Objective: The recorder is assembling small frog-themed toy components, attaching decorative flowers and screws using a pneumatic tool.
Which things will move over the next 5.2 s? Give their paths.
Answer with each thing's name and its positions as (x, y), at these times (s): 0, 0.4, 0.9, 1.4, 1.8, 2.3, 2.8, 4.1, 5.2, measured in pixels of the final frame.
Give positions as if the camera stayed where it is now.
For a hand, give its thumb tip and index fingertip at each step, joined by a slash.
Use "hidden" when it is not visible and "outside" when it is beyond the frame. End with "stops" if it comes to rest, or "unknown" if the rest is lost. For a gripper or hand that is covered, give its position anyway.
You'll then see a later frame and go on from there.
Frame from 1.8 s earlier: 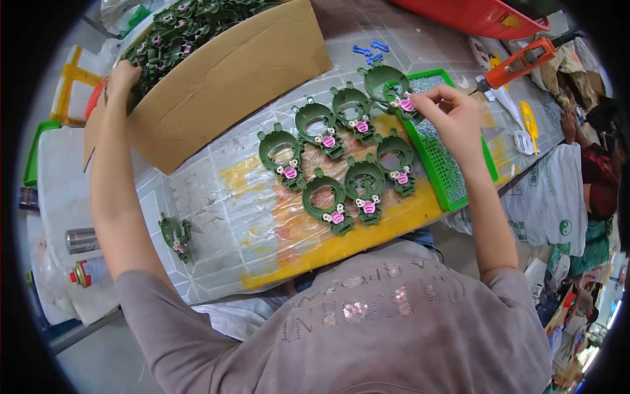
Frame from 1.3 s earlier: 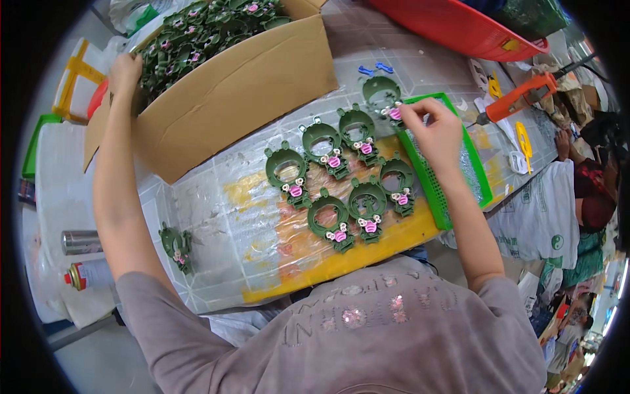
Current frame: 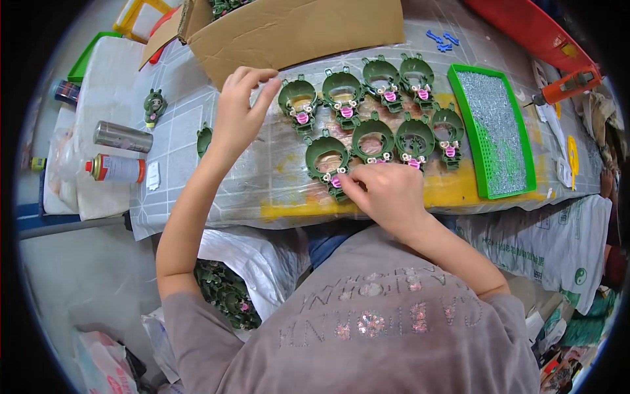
orange power screwdriver: (568, 86) (568, 86) (568, 86) (574, 113) (592, 161) (588, 181) (567, 159) (597, 190) (587, 174)
green frog toy shell with pink piece: (330, 165) (337, 161) (348, 150) stops
left hand: (282, 87)/(277, 81) (336, 123)/(327, 94) (361, 119)/(342, 78) (354, 129)/(351, 86) (423, 188)/(424, 120) (425, 196)/(430, 128) (438, 184)/(436, 118) (507, 141)/(508, 179) (482, 188)/(484, 179)

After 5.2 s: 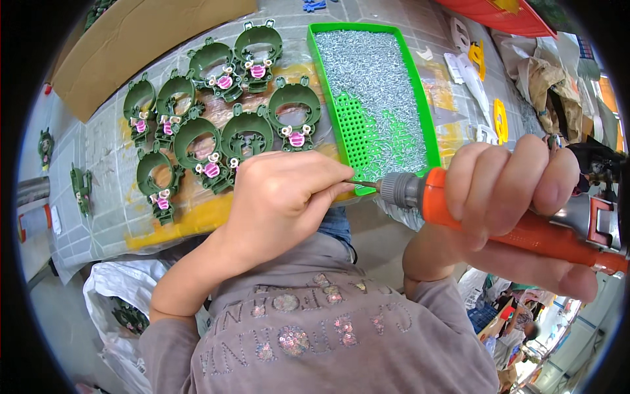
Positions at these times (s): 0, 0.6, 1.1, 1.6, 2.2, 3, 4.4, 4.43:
orange power screwdriver: (527, 217) (505, 239) (483, 128) (429, 95) (516, 153) (493, 174) (515, 125) (505, 126)
left hand: (342, 186)/(343, 175) (328, 196)/(325, 192) (288, 170)/(301, 156) (290, 165)/(301, 152) (298, 160)/(288, 152) (302, 172)/(305, 158) (298, 152)/(292, 123) (297, 152)/(291, 123)
right hand: (570, 334)/(552, 210) (515, 371)/(467, 233) (549, 214)/(429, 65) (454, 99)/(331, 70) (602, 285)/(541, 100) (565, 317)/(518, 125) (585, 197)/(472, 74) (576, 185)/(462, 80)

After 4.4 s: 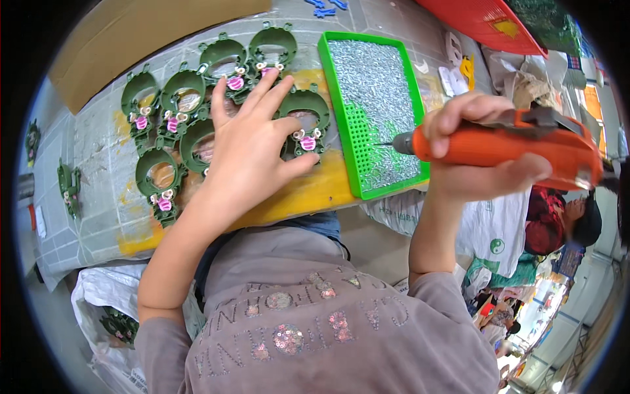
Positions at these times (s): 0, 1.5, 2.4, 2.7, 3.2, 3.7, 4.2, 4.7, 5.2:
orange power screwdriver: (504, 148) (515, 208) (441, 155) (427, 145) (395, 149) (496, 159) (487, 182) (521, 218) (505, 246)
left hand: (304, 156)/(299, 127) (331, 176)/(332, 166) (277, 180)/(256, 153) (280, 187)/(255, 162) (278, 186)/(257, 159) (288, 179)/(262, 155) (282, 177)/(263, 139) (325, 192)/(338, 138) (303, 195)/(306, 184)
right hand: (557, 195)/(473, 108) (564, 306)/(542, 201) (530, 242)/(368, 96) (525, 212)/(355, 96) (446, 229)/(330, 131) (544, 195)/(452, 123) (503, 204)/(411, 142) (579, 299)/(551, 188) (560, 352)/(533, 246)

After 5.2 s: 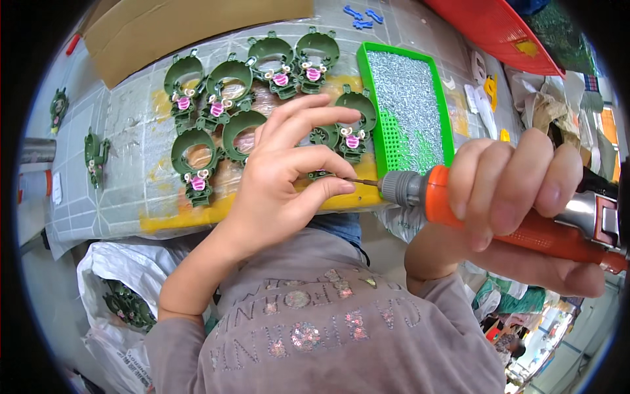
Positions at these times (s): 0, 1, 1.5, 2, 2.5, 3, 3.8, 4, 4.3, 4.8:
orange power screwdriver: (527, 215) (436, 129) (521, 173) (510, 189) (530, 218) (526, 219) (334, 116) (344, 110) (408, 113) (453, 168)
left hand: (339, 188)/(343, 177) (314, 187)/(304, 157) (308, 185)/(294, 150) (327, 189)/(336, 127) (376, 191)/(382, 174) (343, 204)/(354, 173) (264, 176)/(253, 155) (264, 175)/(253, 155) (275, 179)/(258, 133) (283, 169)/(281, 159)
right hand: (579, 327)/(547, 189) (547, 249)/(416, 126) (573, 231)/(498, 136) (520, 204)/(448, 150) (559, 315)/(548, 219) (570, 307)/(551, 209) (378, 141)/(273, 92) (459, 186)/(284, 80) (566, 261)/(336, 43) (565, 335)/(457, 105)

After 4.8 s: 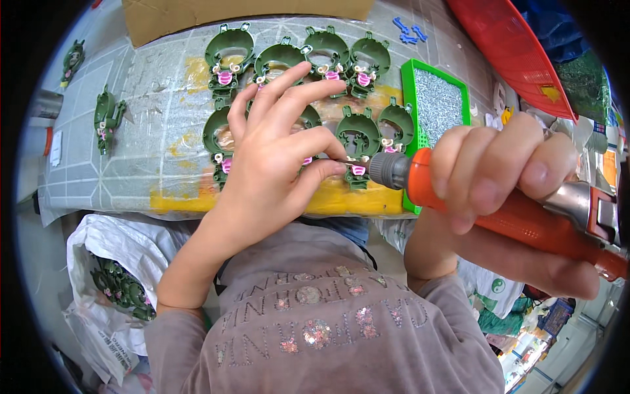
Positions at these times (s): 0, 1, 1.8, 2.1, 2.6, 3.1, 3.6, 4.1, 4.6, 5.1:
orange power screwdriver: (522, 209) (502, 200) (457, 143) (509, 162) (524, 217) (522, 229) (531, 240) (490, 185) (450, 149) (439, 140)
left hand: (328, 169)/(330, 159) (315, 175)/(312, 156) (297, 185)/(291, 148) (293, 183)/(289, 146) (296, 189)/(302, 139) (325, 189)/(338, 137) (375, 201)/(385, 184) (310, 187)/(305, 140) (308, 179)/(305, 146) (308, 179)/(304, 147)
right hand: (568, 326)/(554, 186) (559, 302)/(474, 120) (476, 154)/(361, 101) (541, 191)/(469, 119) (547, 233)/(486, 180) (534, 270)/(504, 196) (523, 296)/(483, 211) (541, 287)/(435, 136) (489, 176)/(377, 103) (552, 258)/(371, 96)

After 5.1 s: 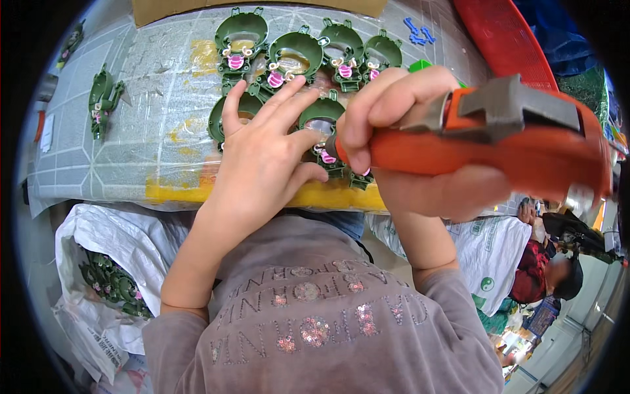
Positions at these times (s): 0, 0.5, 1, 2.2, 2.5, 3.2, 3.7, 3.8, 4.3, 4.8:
orange power screwdriver: (477, 146) (529, 203) (517, 221) (534, 233) (538, 233) (532, 234) (513, 252) (510, 255) (521, 255) (516, 266)
green frog toy shell with pink piece: (241, 112) (231, 118) (269, 123) (263, 124) stops
left hand: (315, 171)/(314, 138) (250, 107)/(236, 60) (295, 115)/(273, 64) (420, 187)/(418, 182) (407, 180)/(412, 176) (341, 171)/(335, 166) (286, 171)/(267, 166) (286, 169)/(271, 163) (294, 171)/(288, 161) (295, 177)/(294, 174)
right hand: (560, 254)/(416, 95) (558, 234)/(509, 171) (533, 242)/(485, 183) (554, 268)/(542, 222) (558, 259)/(545, 215) (542, 254)/(525, 202) (559, 325)/(520, 210) (562, 342)/(531, 217) (548, 376)/(555, 259) (569, 368)/(571, 203)

